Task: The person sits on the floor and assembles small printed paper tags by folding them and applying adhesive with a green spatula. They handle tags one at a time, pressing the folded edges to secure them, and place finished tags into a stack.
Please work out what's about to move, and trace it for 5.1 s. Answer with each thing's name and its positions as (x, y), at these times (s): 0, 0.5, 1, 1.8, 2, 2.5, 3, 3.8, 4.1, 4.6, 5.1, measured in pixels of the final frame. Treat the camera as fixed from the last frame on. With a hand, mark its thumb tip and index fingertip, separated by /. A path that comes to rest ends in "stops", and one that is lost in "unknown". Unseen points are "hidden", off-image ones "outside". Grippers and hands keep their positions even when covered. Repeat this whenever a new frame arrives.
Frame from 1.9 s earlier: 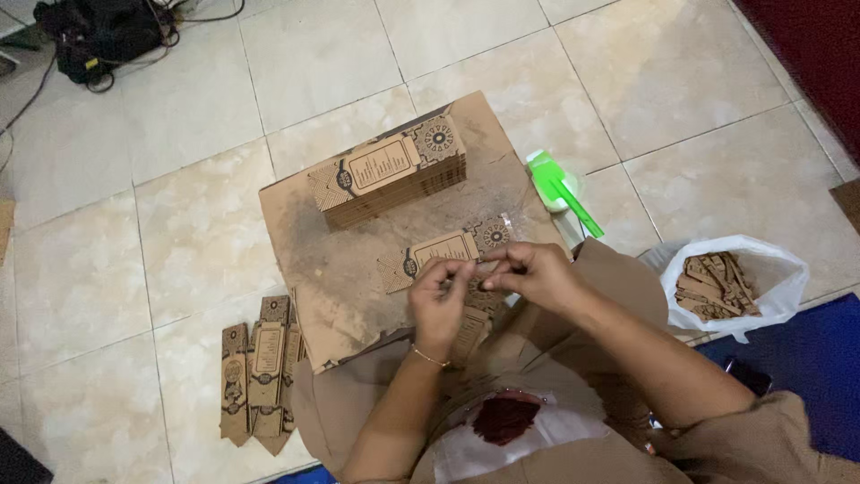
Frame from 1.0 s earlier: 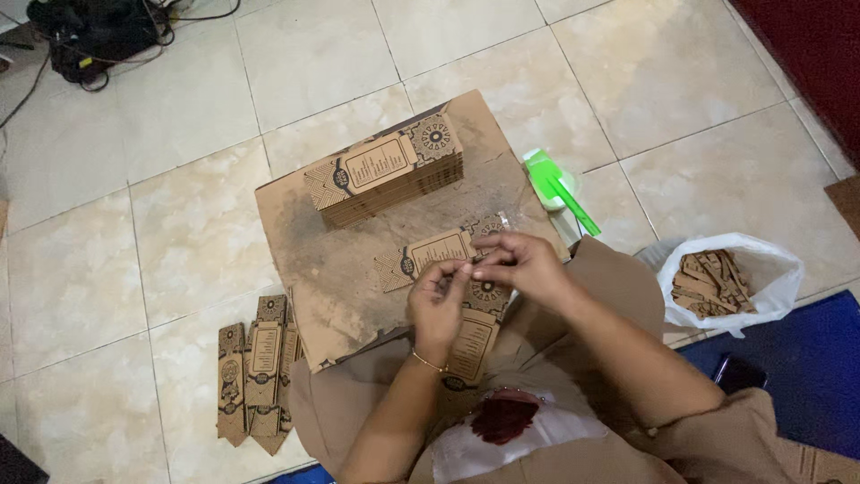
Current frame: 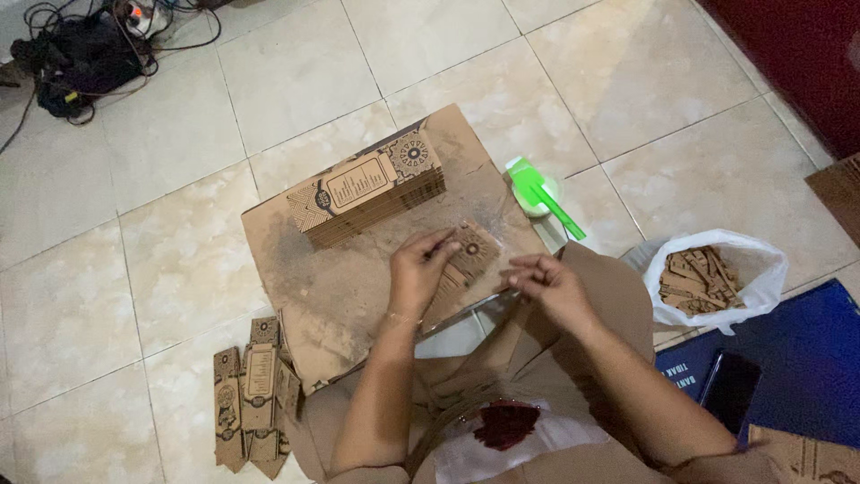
printed brown paper tag: (446, 280) (442, 335) (430, 348) (442, 344) (446, 341) (443, 351) (453, 349) (264, 343) stops
printed brown paper tag: (361, 181) (361, 181) (361, 181) (361, 181) (361, 181) (361, 181) (361, 181) (361, 181) (407, 168) (449, 206) (448, 193)
left hand: (458, 245)/(453, 231) (462, 287)/(461, 278) (458, 300)/(456, 293) (454, 301)/(448, 291) (452, 290)/(451, 281) (426, 276)/(437, 277) (439, 280)/(437, 279) (389, 227)/(364, 201) (447, 197)/(419, 137) (476, 248)/(471, 220) (451, 178)/(428, 133)
right hand: (517, 282)/(513, 264) (483, 258)/(474, 248) (479, 282)/(463, 255) (475, 291)/(465, 273) (468, 290)/(463, 269) (480, 287)/(468, 269) (458, 284)/(450, 261) (522, 190)/(506, 188) (524, 185)/(515, 178) (502, 216)/(493, 183) (486, 220)/(473, 175)

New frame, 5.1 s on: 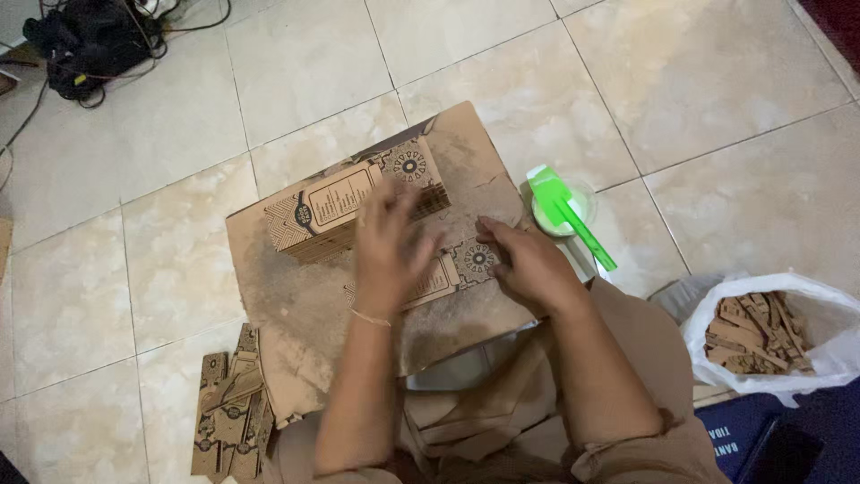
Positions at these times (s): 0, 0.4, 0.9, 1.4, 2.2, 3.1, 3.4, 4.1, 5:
printed brown paper tag: (347, 196) (353, 207) (400, 292) (403, 295) (408, 290) hidden hidden hidden hidden
printed brown paper tag: hidden hidden (339, 208) (339, 208) (341, 207) (400, 293) (399, 297) (399, 293) hidden
printed brown paper tag: hidden hidden hidden hidden hidden (341, 208) (341, 208) (348, 207) (393, 298)
left hand: (448, 228)/(418, 179) (418, 216)/(389, 139) (460, 302)/(464, 277) (470, 300)/(468, 278) (426, 227)/(395, 167) (464, 301)/(463, 278) (469, 300)/(464, 278) (421, 221)/(390, 149) (459, 306)/(454, 283)
right hand: (494, 271)/(481, 218) (492, 277)/(480, 222) (493, 271)/(478, 231) (488, 275)/(486, 223) (488, 280)/(475, 229) (493, 273)/(478, 228) (489, 274)/(476, 228) (479, 284)/(469, 231) (478, 285)/(468, 233)

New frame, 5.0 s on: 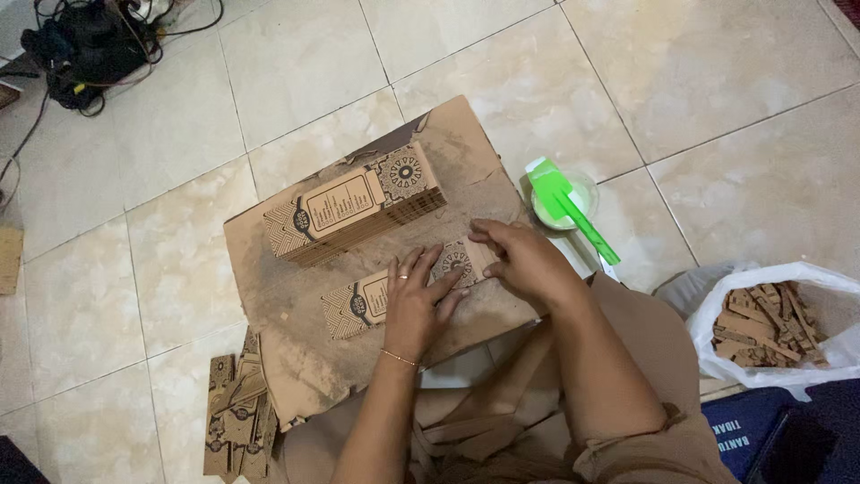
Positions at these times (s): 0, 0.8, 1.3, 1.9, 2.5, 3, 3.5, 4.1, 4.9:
printed brown paper tag: (344, 202) (345, 203) (367, 212) (394, 288) (393, 289) (391, 290) hidden hidden hidden
printed brown paper tag: hidden hidden hidden (347, 202) (347, 202) (347, 203) (369, 270) (387, 291) (385, 290)
left hand: (465, 295)/(460, 272) (425, 219)/(382, 153) (417, 230)/(421, 185) (456, 302)/(453, 274) (455, 297)/(452, 273) (424, 225)/(382, 151) (436, 289)/(436, 253) (447, 302)/(445, 272) (422, 217)/(378, 135)
right hand: (484, 273)/(472, 221) (480, 281)/(466, 226) (480, 281)/(465, 225) (480, 278)/(467, 225) (471, 282)/(458, 231) (471, 284)/(458, 230) (475, 283)/(462, 231) (472, 282)/(459, 231) (462, 285)/(449, 232)

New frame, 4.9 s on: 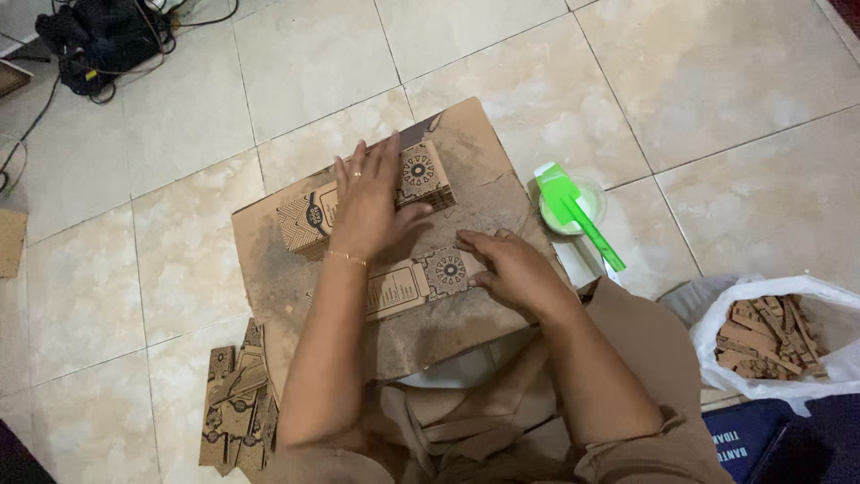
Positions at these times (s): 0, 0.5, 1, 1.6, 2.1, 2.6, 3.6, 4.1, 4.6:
printed brown paper tag: (359, 198) (377, 272) (386, 290) (381, 293) (385, 290) hidden hidden hidden hidden
printed brown paper tag: hidden (357, 197) (357, 197) (357, 197) (359, 194) (377, 294) (379, 294) (381, 292) hidden
printed brown paper tag: hidden hidden hidden hidden hidden (357, 197) (357, 197) (361, 196) (366, 278)
left hand: (432, 216)/(393, 132) (441, 289)/(443, 250) (449, 304)/(448, 274) (459, 281)/(438, 249) (423, 207)/(404, 135) (439, 310)/(442, 277) (444, 302)/(443, 273) (430, 211)/(393, 140) (427, 297)/(425, 262)

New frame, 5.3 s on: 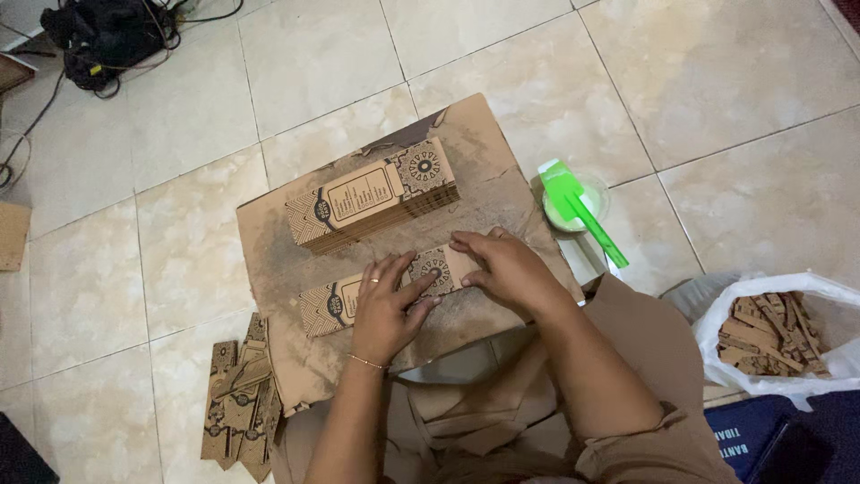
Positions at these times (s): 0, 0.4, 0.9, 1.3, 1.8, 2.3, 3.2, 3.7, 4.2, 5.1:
printed brown paper tag: (364, 192) (364, 192) (366, 191) (362, 272) (370, 291) (369, 292) hidden hidden hidden hidden
printed brown paper tag: hidden hidden hidden (366, 193) (366, 193) (366, 193) (352, 279) (364, 294) (367, 292) (380, 297)
printed brown paper tag: hidden hidden hidden hidden hidden hidden (368, 193) (368, 193) (368, 193) (347, 248)
left hand: (439, 303)/(435, 274) (439, 299)/(434, 273) (434, 205)/(407, 128) (426, 291)/(423, 258) (435, 304)/(433, 278) (449, 303)/(435, 270) (417, 296)/(421, 262) (427, 307)/(426, 279) (430, 306)/(428, 279) (415, 262)/(415, 226)
right hand: (465, 284)/(453, 233) (456, 287)/(446, 236) (460, 289)/(449, 238) (459, 289)/(450, 238) (457, 289)/(443, 237) (450, 291)/(439, 240) (453, 292)/(441, 242) (452, 294)/(443, 239) (440, 291)/(433, 238) (443, 294)/(428, 247)

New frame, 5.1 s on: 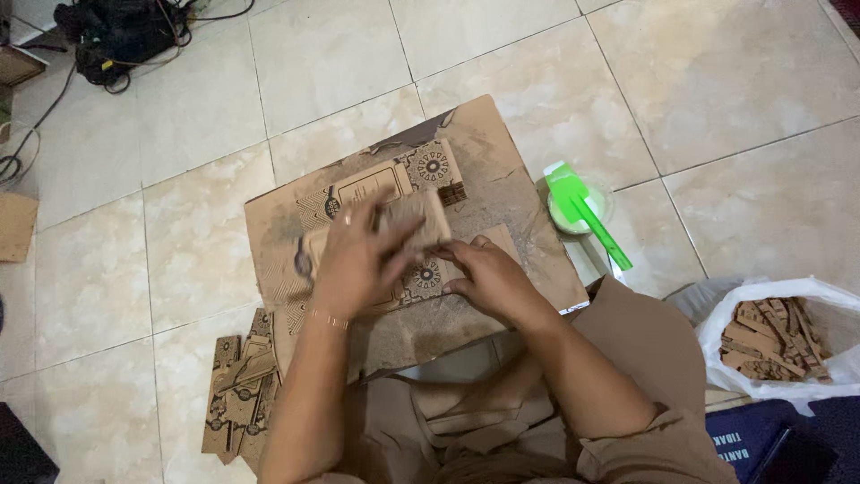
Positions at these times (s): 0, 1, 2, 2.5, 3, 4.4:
green plastic spatula: (585, 212) (585, 212) (604, 194) (628, 211) (634, 207) (485, 247)
printed brown paper tag: (352, 245) (364, 292) stops
left hand: (418, 260)/(420, 224) (422, 295)/(424, 278) (423, 293)/(416, 264) (419, 293)/(412, 265) (420, 293)/(413, 265) (427, 295)/(414, 259)
right hand: (445, 293)/(431, 246) (510, 212)/(519, 178) (618, 219)/(623, 199) (627, 211)/(626, 212) (632, 207)/(629, 206) (477, 269)/(479, 266)

